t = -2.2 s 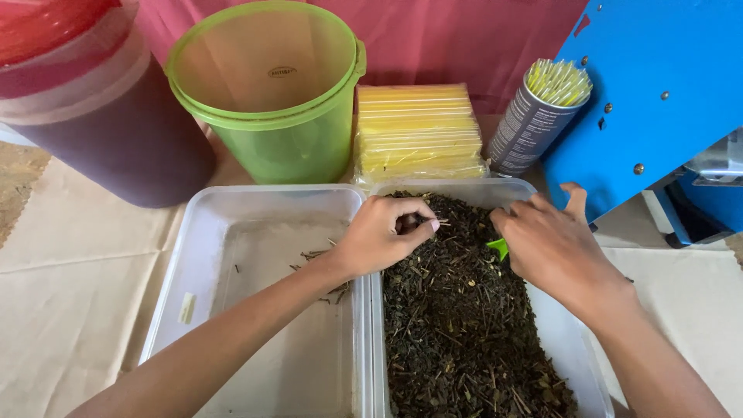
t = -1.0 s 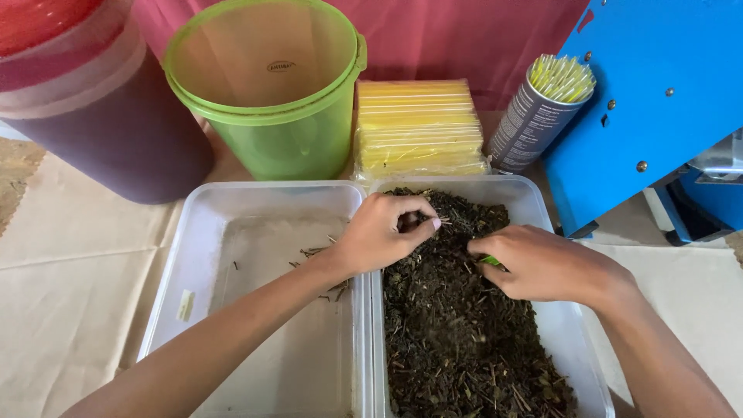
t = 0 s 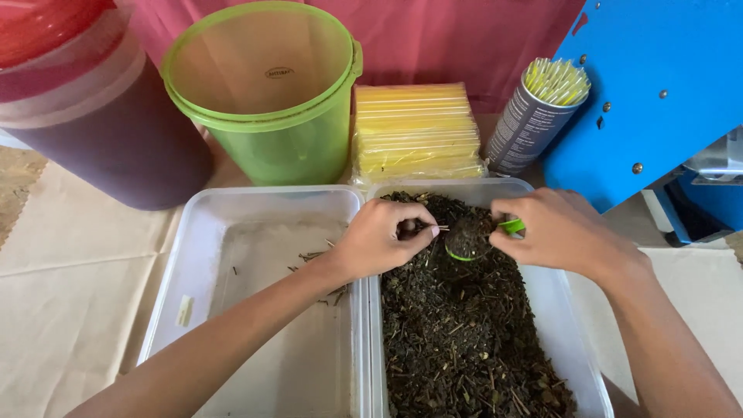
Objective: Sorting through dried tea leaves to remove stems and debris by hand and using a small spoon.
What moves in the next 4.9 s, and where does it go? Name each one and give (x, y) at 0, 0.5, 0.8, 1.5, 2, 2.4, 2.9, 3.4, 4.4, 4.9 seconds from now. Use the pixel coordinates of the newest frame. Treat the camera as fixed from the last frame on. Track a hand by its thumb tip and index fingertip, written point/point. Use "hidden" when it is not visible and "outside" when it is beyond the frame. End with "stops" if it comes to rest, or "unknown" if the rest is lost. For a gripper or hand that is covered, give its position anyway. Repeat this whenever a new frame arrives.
small green plastic spoon: (485, 236) (499, 214) (484, 210) (490, 199) (513, 269) (493, 294) (478, 246) (485, 202) (474, 241) (481, 204)
left hand: (434, 230)/(438, 230) (434, 231)/(435, 236) (435, 232)/(431, 239) (435, 231)/(425, 240) stops
right hand: (498, 233)/(503, 238) (513, 216)/(517, 208) (499, 213)/(500, 212) (487, 191)/(494, 189) (486, 252)/(474, 234) (466, 284)/(453, 262) (470, 232)/(467, 230) (483, 191)/(484, 185) (456, 229)/(471, 229) (480, 199)/(477, 196)

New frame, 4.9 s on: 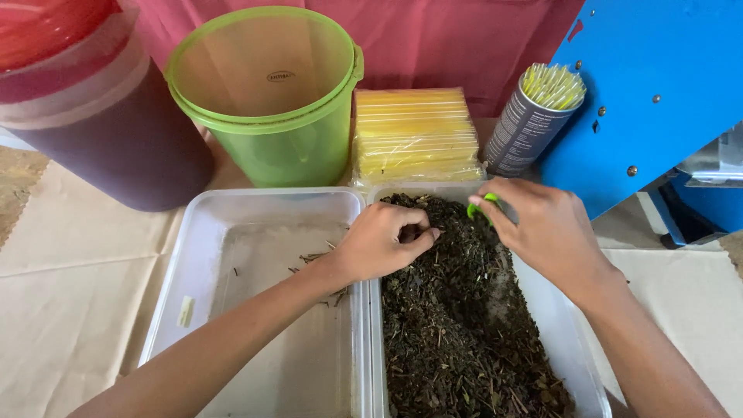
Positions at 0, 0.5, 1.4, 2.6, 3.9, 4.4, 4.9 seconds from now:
small green plastic spoon: (479, 206) (508, 272) (480, 225) (472, 208) (476, 382) (453, 373) (465, 292)
bunch of thin tea stems: (438, 231) (437, 231) (438, 231) (438, 232) (437, 225) (436, 221) (434, 215)
left hand: (434, 232)/(424, 246) (433, 233)/(421, 250) (436, 232)/(423, 248) (435, 231)/(423, 248) (433, 225)/(426, 241) (434, 220)/(419, 240) (433, 213)/(424, 234)
right hand: (479, 201)/(476, 197) (489, 251)/(480, 235) (465, 195)/(476, 181) (461, 203)/(464, 209) (485, 388)/(456, 386) (455, 382)/(440, 385) (459, 302)/(447, 301)

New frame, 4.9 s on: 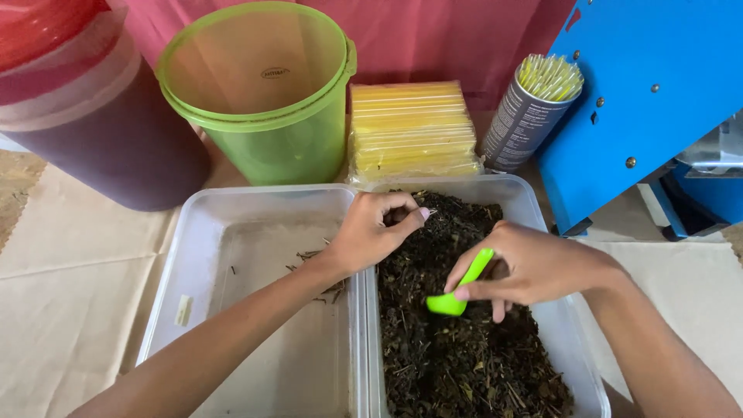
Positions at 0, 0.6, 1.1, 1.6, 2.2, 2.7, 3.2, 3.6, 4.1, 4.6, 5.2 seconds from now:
small green plastic spoon: (461, 289) (462, 381) (457, 391) (436, 387) (429, 385) (426, 331) (448, 284) (478, 247) (511, 194) (512, 220) (489, 218)
left hand: (428, 209)/(419, 230) (425, 204)/(420, 220) (426, 206)/(422, 223) (426, 207)/(418, 226) (427, 207)/(420, 226) (422, 202)/(418, 224) (424, 207)/(422, 224) (424, 206)/(419, 222) (422, 204)/(417, 222) (425, 212)/(423, 216) (435, 218)/(437, 224)
right hand: (454, 299)/(443, 297) (478, 393)/(454, 391) (466, 403)/(460, 395) (446, 380)/(448, 392) (443, 381)/(431, 389) (440, 326)/(431, 336) (468, 286)/(448, 289) (491, 249)/(466, 246) (508, 205)/(518, 205) (509, 206)/(511, 185) (445, 230)/(431, 225)

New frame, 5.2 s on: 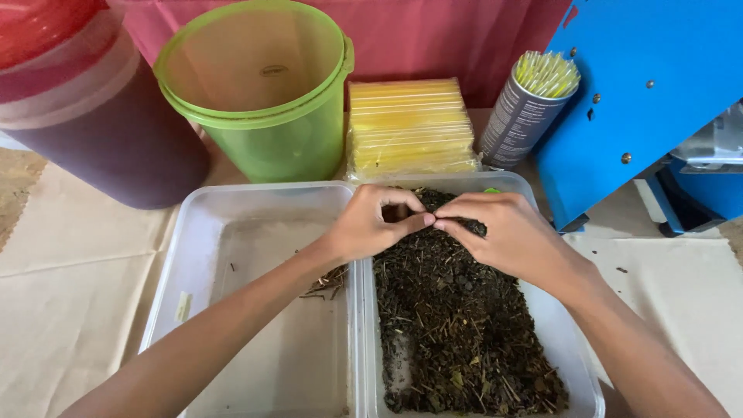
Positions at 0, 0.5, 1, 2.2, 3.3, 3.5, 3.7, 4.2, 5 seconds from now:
small green plastic spoon: (492, 193) (492, 193) (492, 193) (498, 226) (466, 184) (466, 185) (473, 195) (471, 176) (474, 192)
bunch of thin tea stems: (434, 219) (407, 222) (327, 253) hidden hidden hidden hidden hidden hidden
left hand: (433, 213)/(435, 219) (408, 219)/(409, 221) (325, 257)/(331, 251) (451, 250)/(453, 249) (418, 212)/(417, 218) (413, 211)/(407, 224) (415, 213)/(405, 231) (419, 214)/(403, 233) (429, 215)/(428, 217)
right hand: (444, 225)/(430, 221) (410, 222)/(409, 223) (337, 255)/(331, 253) (517, 270)/(532, 251) (455, 190)/(467, 182) (456, 177)/(462, 175) (454, 177)/(469, 172) (464, 172)/(473, 176) (458, 173)/(455, 172)

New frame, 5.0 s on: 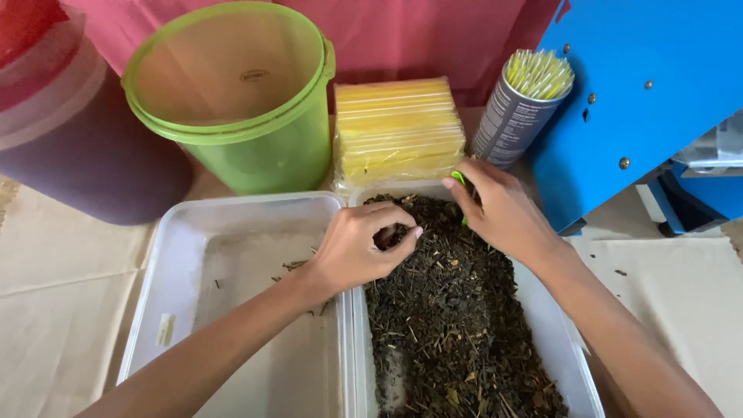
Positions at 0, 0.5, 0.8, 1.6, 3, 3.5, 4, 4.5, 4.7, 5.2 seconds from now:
small green plastic spoon: (463, 203) (453, 228) (466, 216) (462, 191) (471, 199) (468, 197) (465, 200) (461, 214) (460, 220) (457, 234)
left hand: (417, 228)/(416, 230) (414, 225)/(413, 231) (409, 226)/(406, 236) stops
right hand: (447, 181)/(444, 179) (442, 213)/(452, 226) (460, 181)/(458, 195) (505, 151)/(483, 156) (475, 177)/(463, 185) (466, 177)/(457, 176) (450, 191)/(468, 191) (445, 208)/(469, 236) (445, 211)/(457, 232) (462, 209)/(479, 238)

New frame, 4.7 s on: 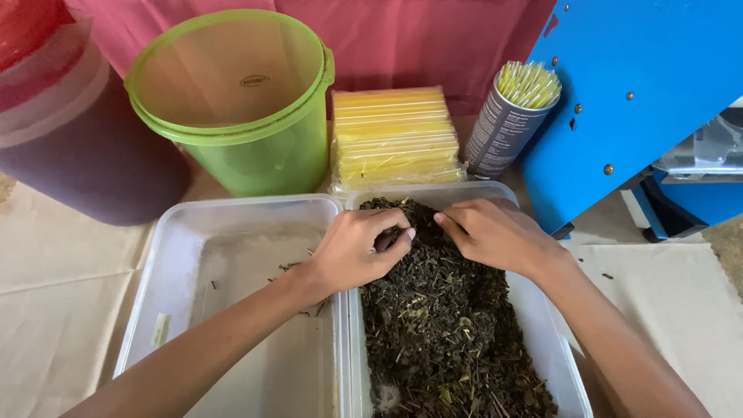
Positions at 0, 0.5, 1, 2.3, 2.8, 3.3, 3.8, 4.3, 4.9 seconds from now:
small green plastic spoon: (453, 222) (450, 235) hidden (455, 203) (447, 204) (444, 201) (445, 200) stops
right hand: (438, 215)/(450, 235) (455, 212)/(472, 241) (450, 230)/(446, 236) (478, 194)/(487, 213) (477, 194)/(483, 211) (479, 195)/(483, 211) (481, 197)/(481, 208) (483, 194)/(481, 206) (487, 194)/(480, 202)

